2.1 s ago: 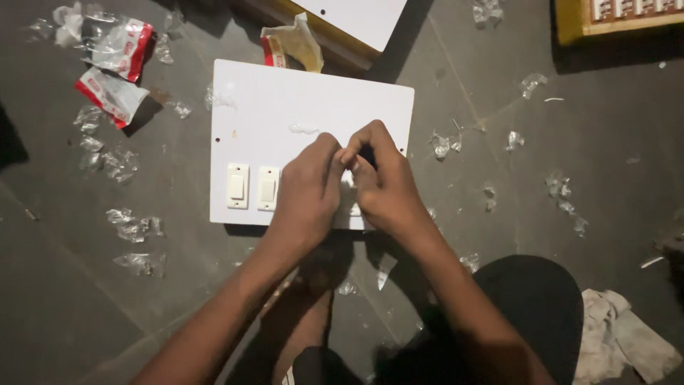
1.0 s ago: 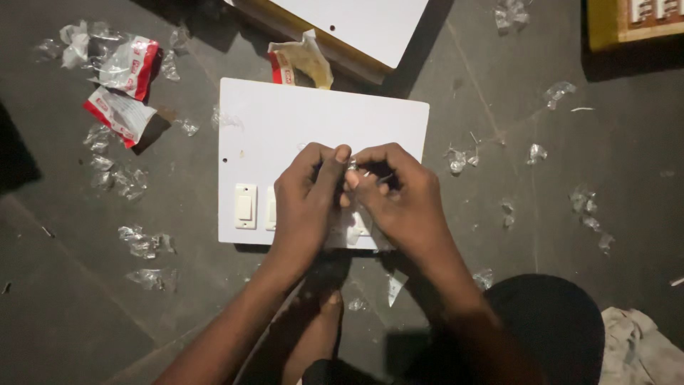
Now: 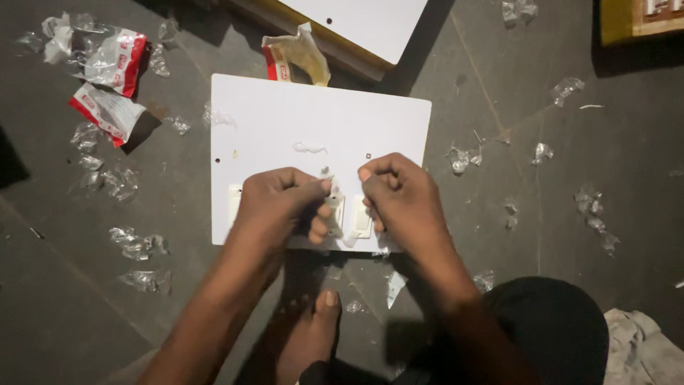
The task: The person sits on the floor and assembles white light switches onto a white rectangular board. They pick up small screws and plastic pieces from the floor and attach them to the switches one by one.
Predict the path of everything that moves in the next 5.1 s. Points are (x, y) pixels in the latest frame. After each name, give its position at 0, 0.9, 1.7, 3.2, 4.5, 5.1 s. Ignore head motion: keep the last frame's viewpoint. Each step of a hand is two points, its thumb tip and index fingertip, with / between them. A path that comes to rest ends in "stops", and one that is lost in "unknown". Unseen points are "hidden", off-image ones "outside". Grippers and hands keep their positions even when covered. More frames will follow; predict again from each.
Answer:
small clear plastic screw packet: (329, 178) (319, 178) (326, 192) (321, 179) hidden hidden
left hand: (328, 182)/(326, 195) (302, 183)/(305, 197) (310, 187)/(308, 200) (325, 184)/(329, 189) (326, 229)/(316, 192) (324, 192)/(330, 171)
right hand: (361, 177)/(362, 179) (345, 178)/(333, 172) (339, 187)/(335, 193) (340, 193)/(342, 189) (352, 196)/(350, 183) (361, 201)/(351, 177)

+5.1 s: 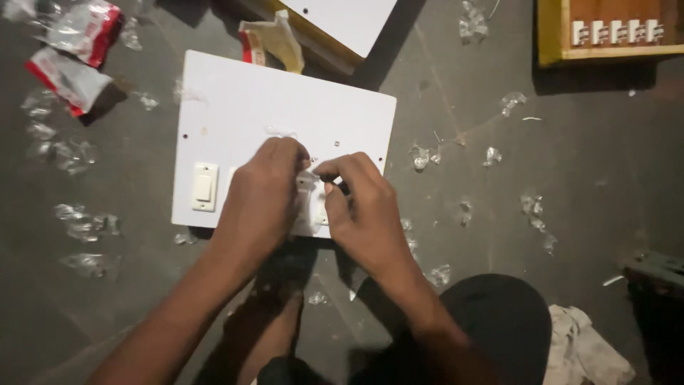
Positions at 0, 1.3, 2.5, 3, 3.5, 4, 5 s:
twisted clear plastic wrapper: (281, 132) (281, 132) (281, 132) (281, 132) (281, 132) (281, 132) (314, 166)
left hand: (296, 177)/(302, 155) (303, 174)/(305, 154) (310, 218)/(302, 194) (312, 276)/(325, 221) (319, 264)/(312, 239) (303, 246)/(304, 196) (278, 165)/(293, 149)
right hand: (332, 186)/(323, 161) (331, 176)/(328, 155) (337, 170)/(336, 158) (324, 172)/(326, 163) (323, 177)/(324, 167) (323, 198)/(313, 174) (352, 163)/(344, 160)

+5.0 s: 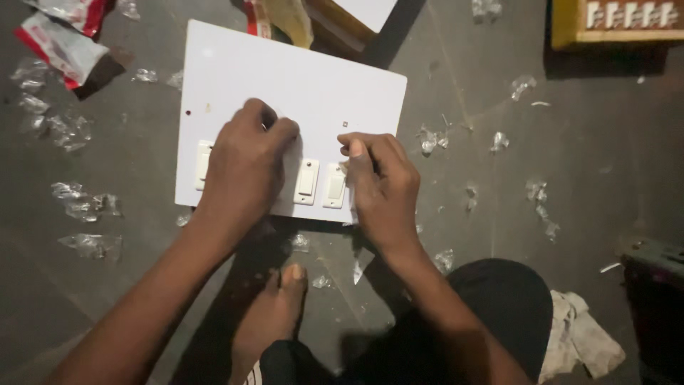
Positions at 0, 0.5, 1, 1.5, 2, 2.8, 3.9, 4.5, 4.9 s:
twisted clear plastic wrapper: (319, 146) (336, 164) (337, 166) (340, 170) (340, 167) (342, 157) hidden hidden hidden
left hand: (277, 144)/(294, 128) (322, 177)/(325, 156) (323, 176)/(331, 159) (312, 176)/(332, 158) (333, 168)/(337, 152) (330, 160)/(328, 147) (285, 212)/(275, 196) (295, 227)/(279, 201) (295, 226)/(280, 201)
right hand: (358, 146)/(348, 142) (341, 169)/(339, 178) (348, 170)/(344, 174) (346, 167)/(346, 168) (348, 163)/(343, 169) (357, 155)/(348, 157) (322, 182)/(329, 175) (293, 190)/(299, 182) (296, 179)/(311, 171)

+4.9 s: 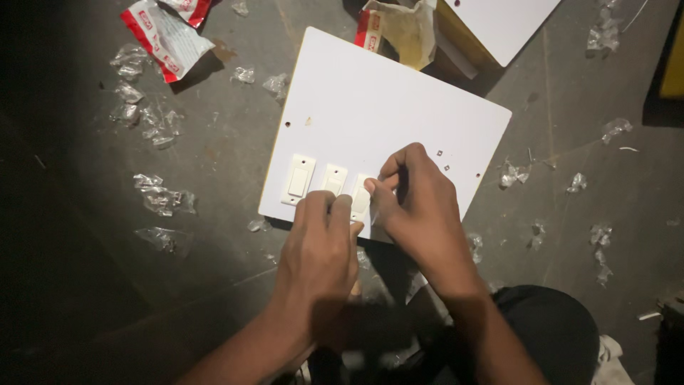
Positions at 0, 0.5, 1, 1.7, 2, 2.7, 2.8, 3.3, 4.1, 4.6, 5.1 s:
clear plastic packet with screws and nuts: (185, 200) (185, 200) (185, 200) (185, 200) (185, 200) (210, 197) (213, 197) (290, 218) (376, 240) (393, 229) (393, 237)
left hand: (358, 229)/(348, 201) (360, 224)/(359, 193) (344, 229)/(357, 195) (363, 217)/(369, 204) (357, 182)/(359, 154) (167, 190)/(159, 184) (201, 193)/(193, 195) (290, 222)/(270, 202) (370, 240)/(365, 217) (384, 245)/(381, 224) (383, 245)/(374, 236)
right hand: (369, 180)/(384, 175) (394, 203)/(406, 193) (407, 242)/(411, 236) (392, 235)/(391, 224) (387, 238)/(388, 225) (399, 261)/(398, 250) (384, 271)/(383, 258) (389, 233)/(387, 227) (388, 253)/(390, 229) (403, 237)/(400, 226) (400, 238)/(402, 235)

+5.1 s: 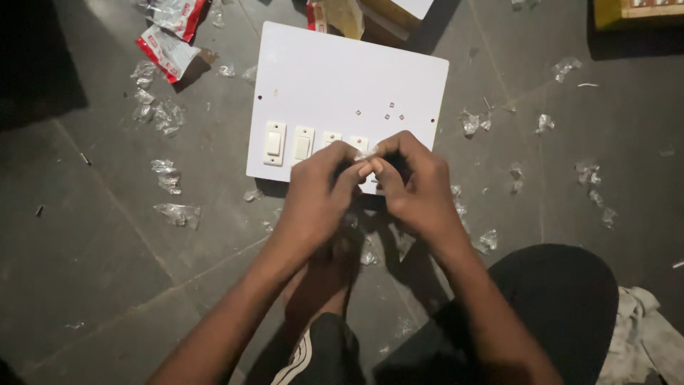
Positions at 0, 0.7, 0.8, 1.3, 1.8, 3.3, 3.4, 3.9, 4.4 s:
clear plastic packet with screws and nuts: (364, 156) (352, 196) (345, 179) (343, 179) (346, 172) hidden hidden hidden hidden
left hand: (362, 170)/(356, 167) (355, 192)/(363, 185) (348, 176)/(356, 170) (346, 174)/(351, 177) (355, 175)/(352, 177) (354, 168)/(353, 153) (351, 167)/(355, 152) (358, 146)/(355, 138) (356, 140)/(354, 135)
right hand: (375, 160)/(376, 160) (473, 165)/(487, 113) (407, 176)/(410, 151) (368, 173)/(364, 160) (368, 175)/(375, 153) (370, 165)/(375, 156) (368, 163)/(373, 153) (369, 152)/(367, 136) (371, 153)/(373, 141)

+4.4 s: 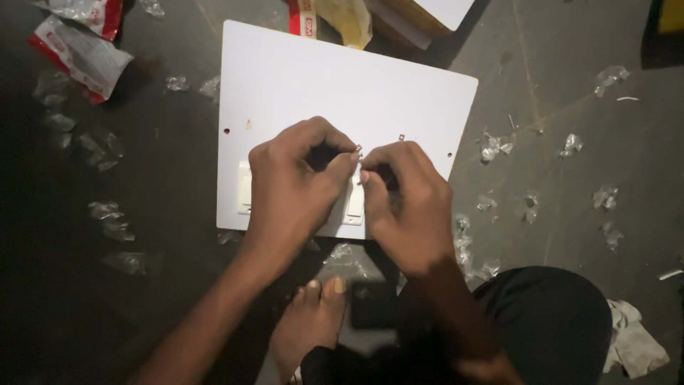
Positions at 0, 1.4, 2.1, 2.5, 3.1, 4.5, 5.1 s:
small metal screw: (359, 154) (352, 153) (343, 160) (342, 158) (346, 159) (301, 128) (301, 128)
left hand: (348, 155)/(346, 146) (336, 160)/(343, 152) (320, 162)/(315, 147) (326, 157)/(330, 147) (326, 165)/(333, 150) (302, 208)/(294, 176) (294, 203)/(288, 172)
right hand: (367, 170)/(370, 155) (365, 173)/(364, 153) (374, 168)/(372, 156) (365, 177)/(359, 144) (364, 180)/(362, 159) (327, 180)/(308, 152) (321, 188)/(298, 156)

